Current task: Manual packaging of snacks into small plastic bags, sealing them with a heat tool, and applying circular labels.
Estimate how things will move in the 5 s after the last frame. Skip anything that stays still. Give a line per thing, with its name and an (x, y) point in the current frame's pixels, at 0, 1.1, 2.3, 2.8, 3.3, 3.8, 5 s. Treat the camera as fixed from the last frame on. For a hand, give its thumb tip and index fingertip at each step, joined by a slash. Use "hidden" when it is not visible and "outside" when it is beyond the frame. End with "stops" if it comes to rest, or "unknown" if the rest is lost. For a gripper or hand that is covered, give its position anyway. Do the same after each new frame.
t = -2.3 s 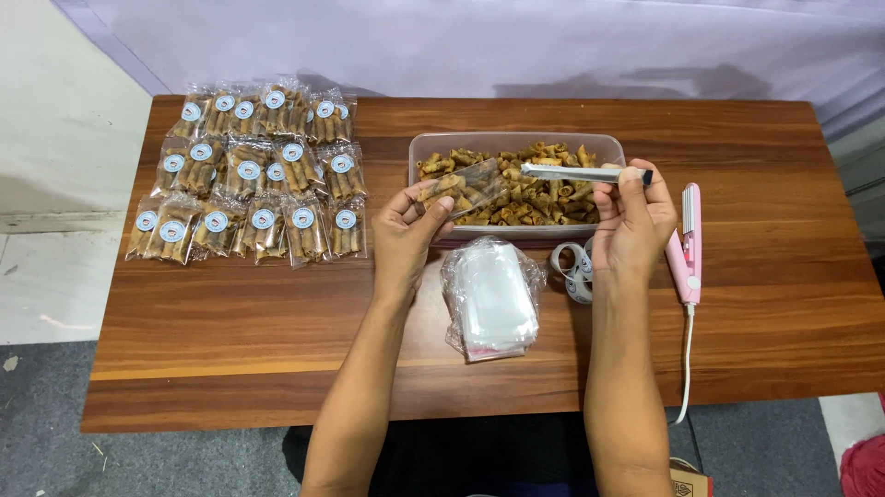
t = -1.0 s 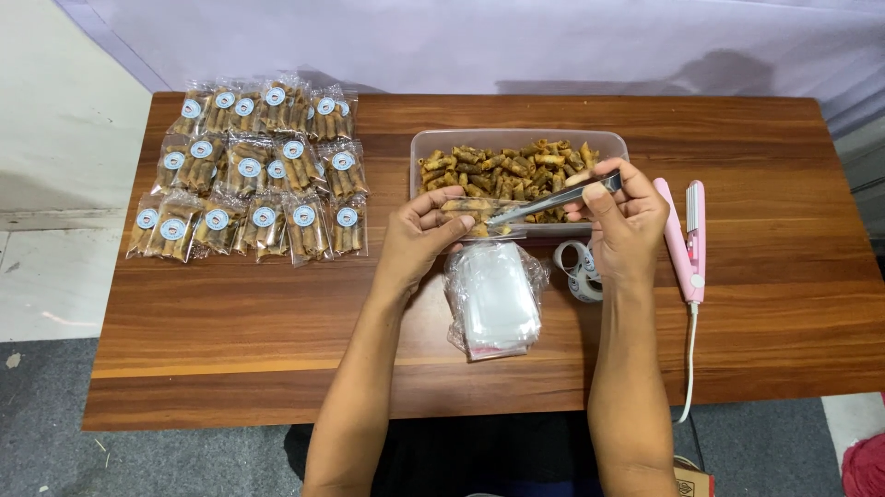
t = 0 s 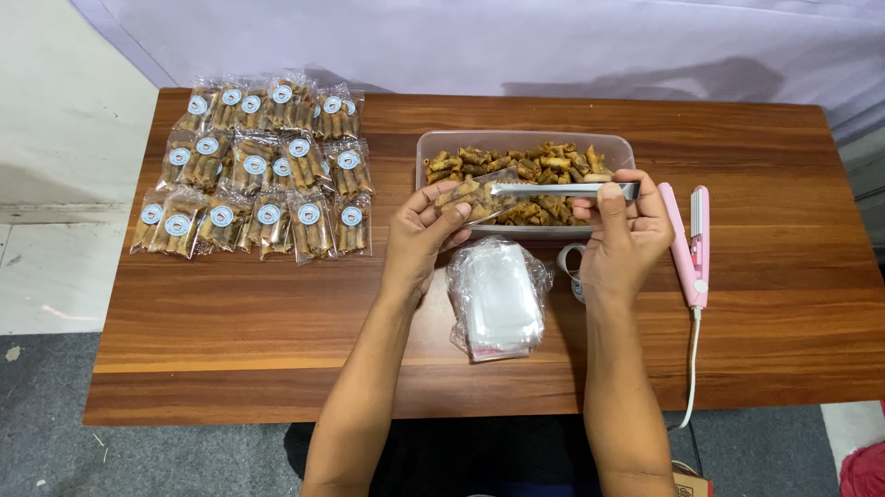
metal tongs: (564, 189) (560, 195) (604, 184) (569, 164) (573, 165) (576, 183) (593, 176)
small clear bag of snack rolls: (476, 197) (480, 208) (462, 191) (453, 176) (457, 182) (454, 182) (469, 196)
left hand: (467, 206)/(453, 183) (471, 214)/(460, 192) (447, 204)/(438, 184) (437, 193)/(426, 175) (441, 197)/(428, 177) (441, 197)/(428, 178) (461, 208)/(442, 181)
right hand: (609, 187)/(620, 175) (603, 189)/(616, 178) (656, 182)/(668, 173) (593, 168)/(604, 149) (593, 162)/(607, 146) (596, 173)/(610, 159) (642, 171)/(647, 163)

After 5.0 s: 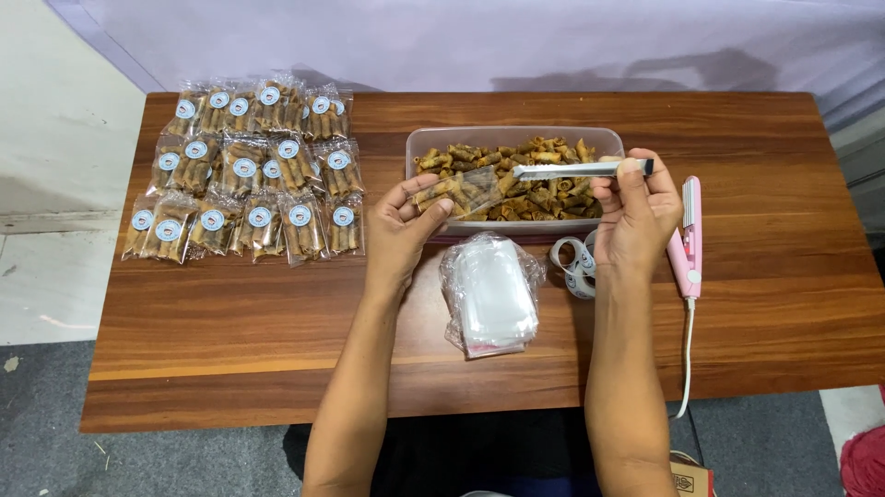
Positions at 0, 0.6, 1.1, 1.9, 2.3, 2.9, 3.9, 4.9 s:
metal tongs: (584, 170) (560, 181) (558, 188) (576, 182) (575, 175) (535, 175) stops
small clear bag of snack rolls: (459, 193) (465, 206) (468, 209) (465, 201) (462, 191) (460, 190) (483, 203) (488, 236)
small fried snack roll: (506, 182) (472, 201) (474, 205) (465, 196) (459, 190) (459, 189) hidden hidden
left hand: (451, 205)/(432, 179) (463, 213)/(446, 183) (468, 216)/(455, 186) (458, 210)/(446, 187) (446, 203)/(437, 183) (444, 203)/(433, 182) (468, 216)/(460, 199) (493, 241)/(485, 208)
right hand: (631, 163)/(636, 155) (605, 170)/(615, 159) (598, 173)/(610, 160) (624, 174)/(636, 159) (597, 178)/(618, 165) (536, 209)/(546, 197) (502, 215)/(517, 187) (501, 214)/(501, 208)

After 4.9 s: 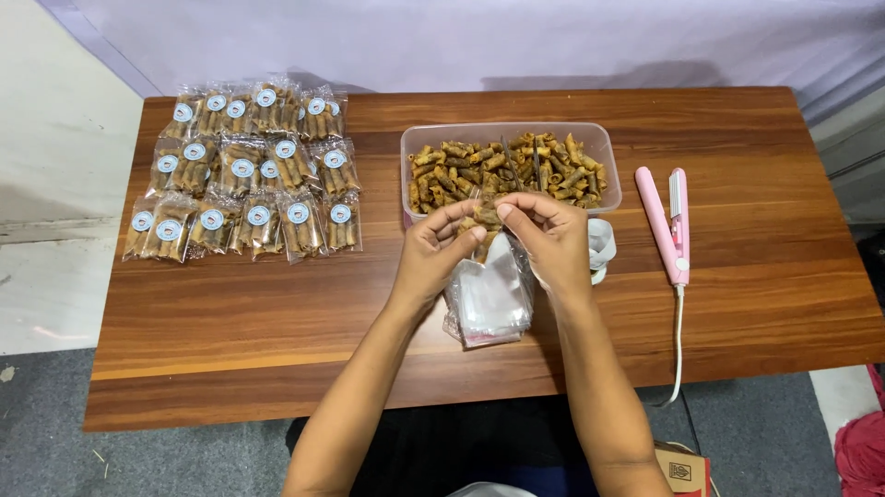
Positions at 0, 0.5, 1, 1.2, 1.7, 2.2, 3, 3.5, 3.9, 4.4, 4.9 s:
pink heat sealing iron: (669, 229) (669, 229) (669, 229) (669, 229) (676, 225) (678, 223) (574, 225) (548, 221) (541, 220) (540, 220) (536, 212)
left hand: (489, 229)/(480, 199) (484, 232)/(478, 206) (483, 235)/(483, 212) (485, 235)/(484, 214) (484, 231)/(480, 210) (482, 232)/(479, 209) (484, 238)/(484, 215) (487, 250)/(489, 218) (495, 247)/(494, 217) (496, 244)/(493, 216) (488, 240)/(486, 219)
right hand: (496, 203)/(496, 197) (516, 205)/(514, 189) (718, 217)/(713, 206) (696, 236)/(692, 225) (662, 245)/(674, 226) (653, 244)/(695, 232) (601, 265)/(592, 218) (583, 260)/(575, 210) (577, 253)/(564, 211) (575, 250)/(562, 213) (574, 244)/(562, 207)

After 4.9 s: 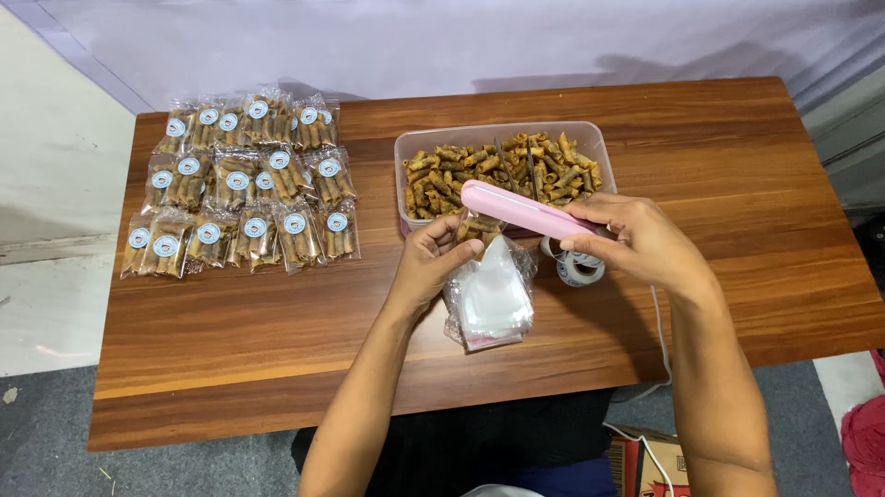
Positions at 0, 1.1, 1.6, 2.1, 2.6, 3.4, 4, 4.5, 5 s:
small clear bag of snack rolls: (481, 226) (467, 218) (470, 209) (475, 210) (476, 209) (471, 212) (483, 229) stops
pink heat sealing iron: (531, 214) (524, 203) (548, 191) (658, 172) (678, 220) stops
left hand: (485, 243)/(482, 223) (470, 233)/(462, 206) (469, 231)/(459, 206) (465, 234)/(457, 204) (469, 236)/(460, 206) (469, 235)/(462, 213) (485, 246)/(474, 216) (479, 242)/(469, 221) (476, 243)/(465, 226)
right hand: (571, 244)/(558, 207) (555, 239)/(547, 207) (572, 234)/(564, 210) (657, 216)/(671, 192) (663, 238)/(691, 248) (658, 234)/(716, 217) (489, 260)/(501, 212) (491, 264)/(505, 233) (492, 263)/(505, 240)

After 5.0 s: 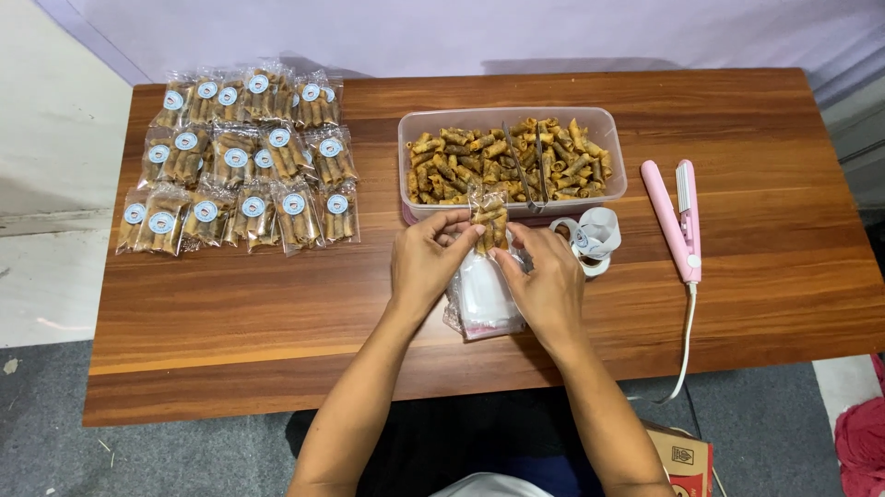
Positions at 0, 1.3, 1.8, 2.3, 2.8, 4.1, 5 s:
small clear bag of snack rolls: (488, 221) (520, 212) stops
roll of label stickers: (590, 240) (615, 239) (617, 239) (582, 251) (580, 255) stops
round blue label sticker: hidden hidden (619, 227) (571, 232) (574, 234) (573, 240) (614, 255)
left hand: (478, 231)/(468, 213) (584, 263)/(602, 254) (589, 265)/(611, 240) (570, 242)/(579, 239) (575, 257)/(583, 248) (571, 238)/(577, 245) (570, 243)/(574, 245)
right hand: (494, 252)/(508, 229) (640, 214)/(640, 213) (635, 231)/(631, 235) (564, 270)/(579, 263) (578, 249)/(584, 232) (579, 249)/(580, 254) (614, 253)/(615, 254)

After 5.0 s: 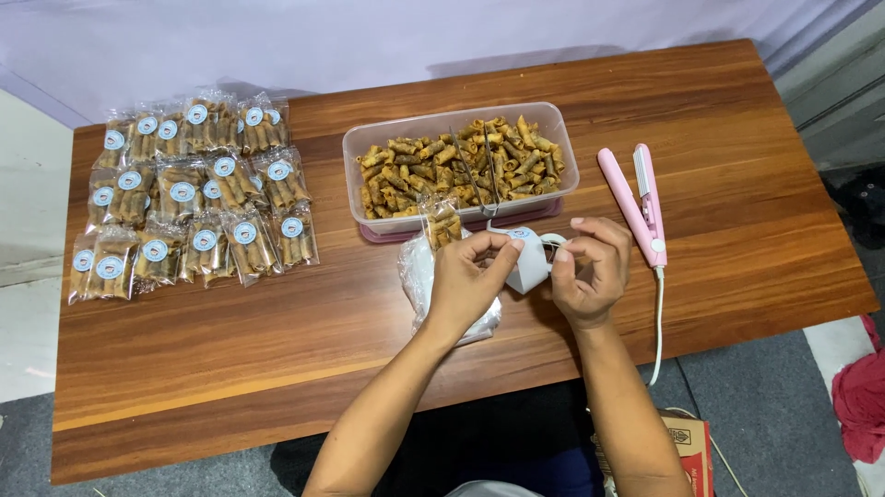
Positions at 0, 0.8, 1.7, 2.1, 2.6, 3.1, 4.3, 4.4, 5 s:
small clear bag of snack rolls: (441, 224) (441, 224) (437, 228) (416, 217) (429, 222) (427, 227) (426, 212) (429, 211) (428, 226)
roll of label stickers: (531, 260) (511, 269) stops
round blue label sticker: (564, 250) (544, 238) (454, 225) (477, 213) (457, 218) (448, 222) stops
left hand: (519, 243)/(523, 245) (471, 230)/(477, 212) (437, 242)/(431, 235) (424, 224)/(414, 220) (442, 225)/(439, 201) (443, 231)/(447, 207) (443, 224)/(439, 193) (438, 224)/(436, 193) (442, 224)/(440, 203)
right hand: (562, 248)/(565, 249) (536, 230)/(537, 232) (466, 221)/(462, 185) (488, 205)/(501, 180) (468, 212)/(481, 201) (459, 218)/(474, 208) (462, 212)/(474, 205) (467, 207)/(476, 202) (449, 217)/(458, 209)

